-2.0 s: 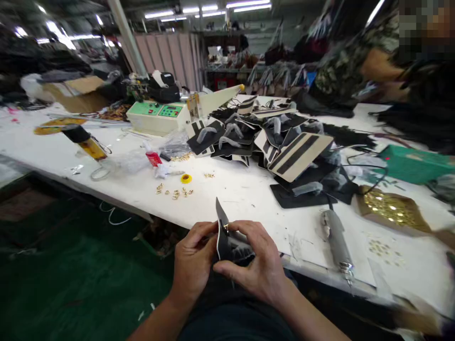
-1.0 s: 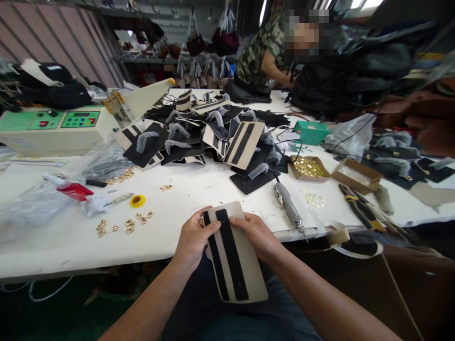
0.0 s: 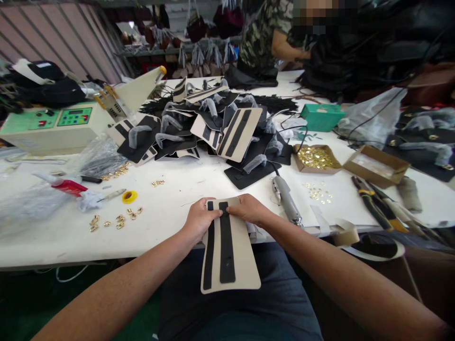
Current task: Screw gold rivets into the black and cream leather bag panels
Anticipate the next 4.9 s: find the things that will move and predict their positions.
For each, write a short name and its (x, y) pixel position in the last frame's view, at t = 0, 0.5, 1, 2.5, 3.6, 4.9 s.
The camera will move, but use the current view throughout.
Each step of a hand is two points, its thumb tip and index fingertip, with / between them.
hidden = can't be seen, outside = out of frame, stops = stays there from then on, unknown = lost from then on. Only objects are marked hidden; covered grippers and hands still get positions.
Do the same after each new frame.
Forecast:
left hand: (222, 212)/(218, 202) (220, 212)/(219, 199) (224, 216)/(227, 209) (226, 217)/(225, 211) (224, 216)/(223, 209) (225, 216)/(223, 208)
right hand: (228, 211)/(231, 214) (229, 210)/(231, 215) (231, 210)/(234, 207) (337, 195)/(336, 200) (241, 206)/(242, 210) (225, 211)/(227, 213)

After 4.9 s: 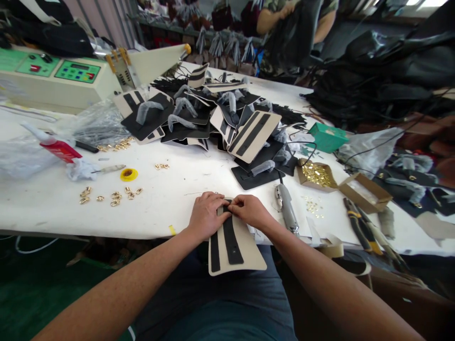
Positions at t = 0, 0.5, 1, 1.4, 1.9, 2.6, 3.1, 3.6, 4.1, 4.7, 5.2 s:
grey electric screwdriver: (287, 207) (287, 207) (286, 203) (311, 195) (262, 164) (258, 179) (252, 179) (252, 179) (251, 179) (256, 181) (259, 184)
right hand: (230, 207)/(232, 209) (232, 203)/(232, 209) (282, 210)/(292, 207) (309, 204)/(303, 200) (248, 181)/(251, 168) (236, 187)/(240, 186) (229, 188)/(234, 190) unknown

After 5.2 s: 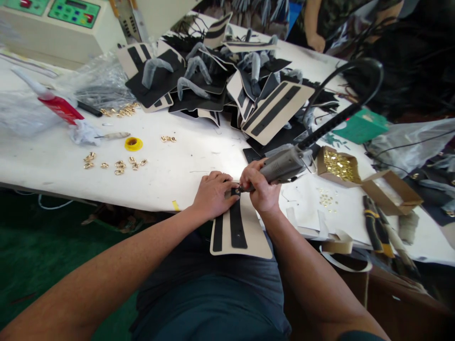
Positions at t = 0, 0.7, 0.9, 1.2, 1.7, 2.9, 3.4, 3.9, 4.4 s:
black and cream leather bag panel: (238, 227) (237, 224) (238, 222) (242, 221) (245, 239) (142, 243) (140, 248) (138, 254) (203, 266)
grey electric screwdriver: (279, 167) (263, 160) (264, 159) (275, 146) (276, 184) (281, 188) stops
left hand: (237, 196)/(238, 187) (237, 197)/(238, 188) (238, 197)/(239, 189) (240, 198)/(239, 177) (221, 202)/(217, 195) (128, 254)/(146, 237) unknown
right hand: (246, 168)/(252, 181) (249, 165)/(249, 178) (258, 165)/(252, 178) (281, 166)/(279, 157) (282, 194)/(290, 180) (133, 160)/(130, 160) (148, 157)/(147, 159) (143, 165)/(150, 171) (216, 257)/(217, 252)

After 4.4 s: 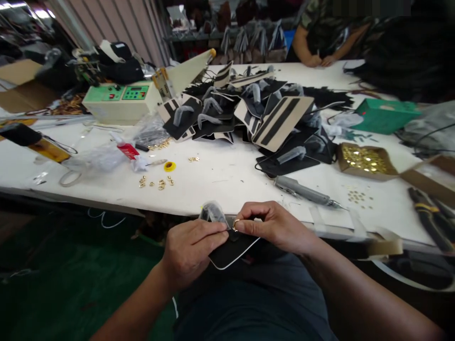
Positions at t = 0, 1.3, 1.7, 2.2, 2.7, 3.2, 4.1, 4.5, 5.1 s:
black and cream leather bag panel: (229, 242) (251, 244) (251, 243) (252, 239) (240, 226) (242, 215) (234, 214) (241, 211) (243, 214)
gold ring handle fitting: (236, 225) (253, 230) (254, 227) hidden hidden hidden hidden hidden hidden
gold screw rivet: hidden hidden hidden hidden (237, 238) (238, 221) hidden hidden hidden
left hand: (215, 242)/(229, 239) (238, 243)/(256, 239) (239, 241)/(257, 234) (246, 230)/(251, 225) (252, 197)/(249, 193) (249, 195)/(247, 194) (250, 196)/(249, 193) (248, 199)/(246, 196) (246, 198)/(245, 196)
right hand: (236, 226)/(238, 230) (255, 236)/(258, 232) (255, 236)/(258, 233) (263, 242)/(255, 229) (255, 193)/(256, 197) (253, 194)/(255, 197) (252, 196)/(251, 188) (283, 191)/(283, 184) (379, 194)/(377, 196)

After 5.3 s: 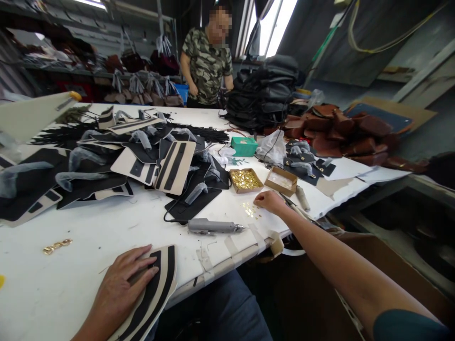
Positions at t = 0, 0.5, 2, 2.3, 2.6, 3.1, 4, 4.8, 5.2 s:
black and cream leather bag panel: (151, 292) (157, 272) (148, 298) (148, 296) (149, 292) (147, 294) (147, 292) (151, 296) (151, 300)
grey electric screwdriver: (213, 226) (213, 226) (213, 226) (213, 226) (213, 226) (202, 224) (209, 213) (166, 226) (128, 238)
right hand: (256, 202)/(258, 201) (259, 197)/(259, 201) (150, 263)/(153, 264) (151, 264)/(152, 265) (148, 262)/(151, 268) (197, 233)/(198, 222) (194, 232)/(207, 226) unknown

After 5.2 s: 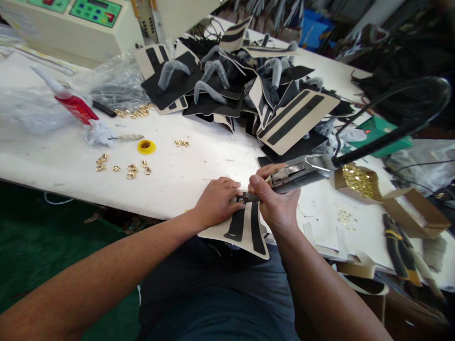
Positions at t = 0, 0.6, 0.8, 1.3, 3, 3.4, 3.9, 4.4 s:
black and cream leather bag panel: (238, 227) (239, 228) (238, 227) (244, 221) (262, 251) (272, 280) (302, 255) (262, 257)
grey electric screwdriver: (295, 175) (289, 177) (289, 173) (305, 179) (431, 281) stops
gold screw rivet: (241, 200) (241, 200) (240, 199) hidden hidden (263, 217) hidden hidden
left hand: (245, 206)/(243, 197) (245, 205)/(243, 196) (244, 206)/(244, 197) (250, 206)/(246, 192) (261, 222)/(252, 198) (250, 214)/(238, 197) (250, 242)/(235, 207) (220, 266)/(261, 236)
right hand: (251, 176)/(260, 180) (244, 182)/(255, 184) (246, 180)/(257, 185) (242, 183)/(252, 185) (296, 231)/(294, 211) (298, 256)/(280, 237) (331, 266)/(318, 256) (297, 263)/(281, 255)

